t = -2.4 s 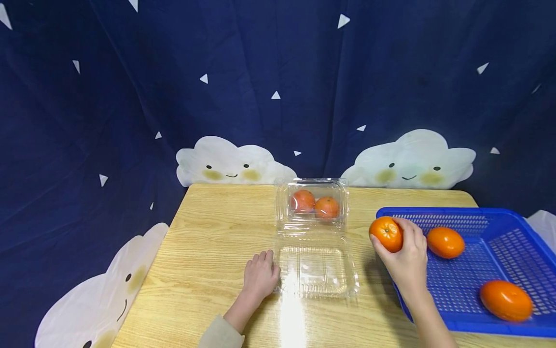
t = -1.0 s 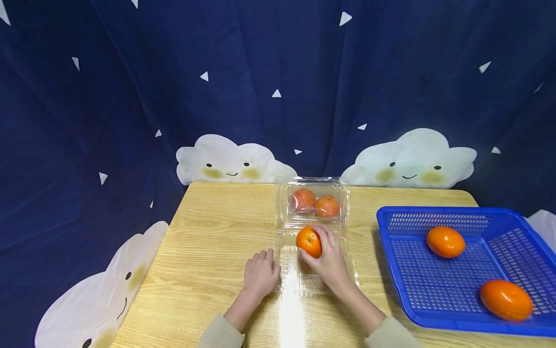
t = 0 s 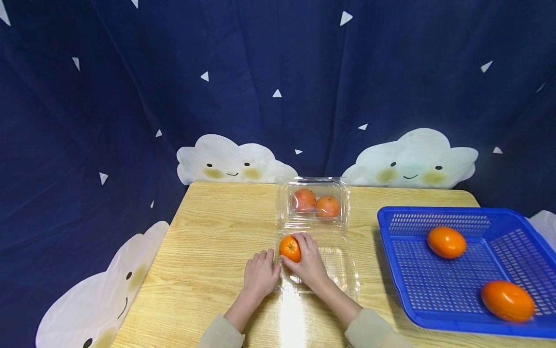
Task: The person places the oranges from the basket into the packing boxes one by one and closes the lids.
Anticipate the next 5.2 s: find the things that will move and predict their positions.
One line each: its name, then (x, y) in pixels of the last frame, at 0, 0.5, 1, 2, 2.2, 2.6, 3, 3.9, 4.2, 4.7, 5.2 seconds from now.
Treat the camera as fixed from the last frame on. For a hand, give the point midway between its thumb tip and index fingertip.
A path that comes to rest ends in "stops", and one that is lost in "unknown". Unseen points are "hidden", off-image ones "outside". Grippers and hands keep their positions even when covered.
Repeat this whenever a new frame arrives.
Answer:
right hand: (289, 247) (288, 248) (289, 247) (310, 237) (324, 232) (359, 225) (401, 223) (437, 237) (438, 239) (440, 240) (443, 239)

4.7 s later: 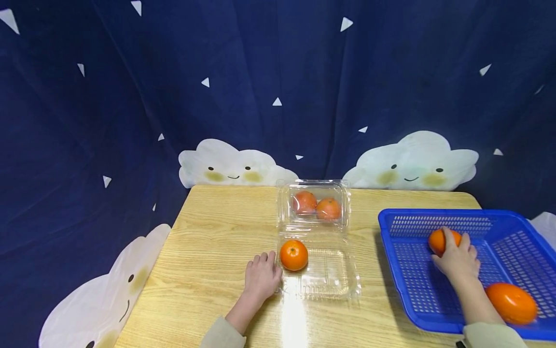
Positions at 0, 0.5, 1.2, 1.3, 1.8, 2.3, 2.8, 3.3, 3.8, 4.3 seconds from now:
orange: (445, 242) (445, 243) (445, 242) (445, 242) (435, 232) (415, 228) (386, 232) (361, 241) (338, 253) (326, 264)
right hand: (441, 242) (444, 241) (445, 240) (444, 240) (434, 231) (414, 226) (384, 231) (360, 241) (335, 255) (323, 265)

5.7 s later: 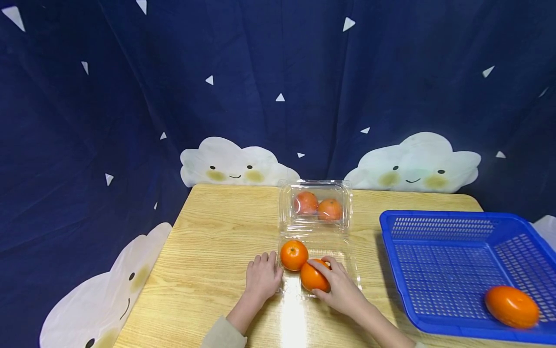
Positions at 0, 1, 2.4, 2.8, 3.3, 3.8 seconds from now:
right hand: (312, 276) (311, 278) (411, 244) (446, 247) (480, 261) (496, 273)

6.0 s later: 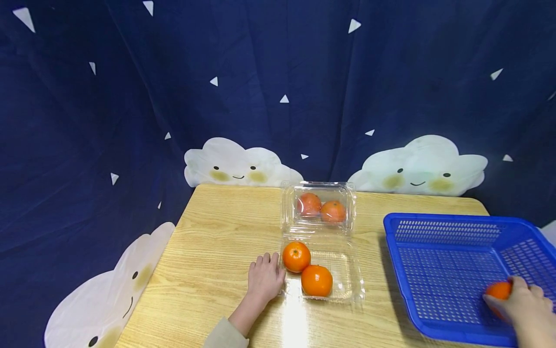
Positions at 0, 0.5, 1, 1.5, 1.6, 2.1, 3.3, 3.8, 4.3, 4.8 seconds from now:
orange: (502, 297) (492, 274) (475, 257) (441, 244) (435, 242) (403, 238) (348, 249) (339, 253) (337, 256) (335, 257)
right hand: (504, 290) (494, 271) (477, 252) (441, 239) (434, 238) (400, 236) (346, 246) (336, 250) (333, 253) (332, 254)

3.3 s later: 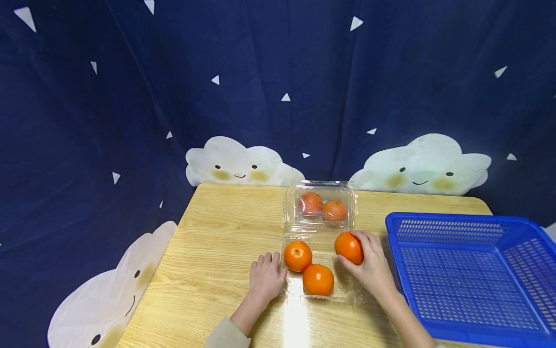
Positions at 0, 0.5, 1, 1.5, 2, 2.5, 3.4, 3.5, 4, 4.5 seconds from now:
orange: (349, 248) (341, 252) (338, 256) stops
right hand: (347, 245) (338, 250) (335, 252) (334, 253) (334, 254) (333, 253) (340, 225) (343, 218) (359, 205) (360, 201)

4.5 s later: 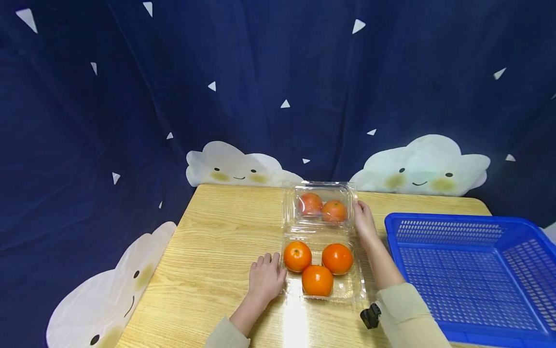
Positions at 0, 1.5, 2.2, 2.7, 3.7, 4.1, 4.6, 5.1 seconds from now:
clear plastic clamshell box: (318, 253) (318, 253) (318, 254) (317, 257) (318, 262) stops
left hand: (284, 263) (283, 264) (283, 264) (283, 263) (273, 233) (282, 237) (288, 248) (289, 257)
right hand: (359, 201) (360, 197) (362, 205) (365, 217) (366, 238) (365, 244) (360, 256) (359, 266)

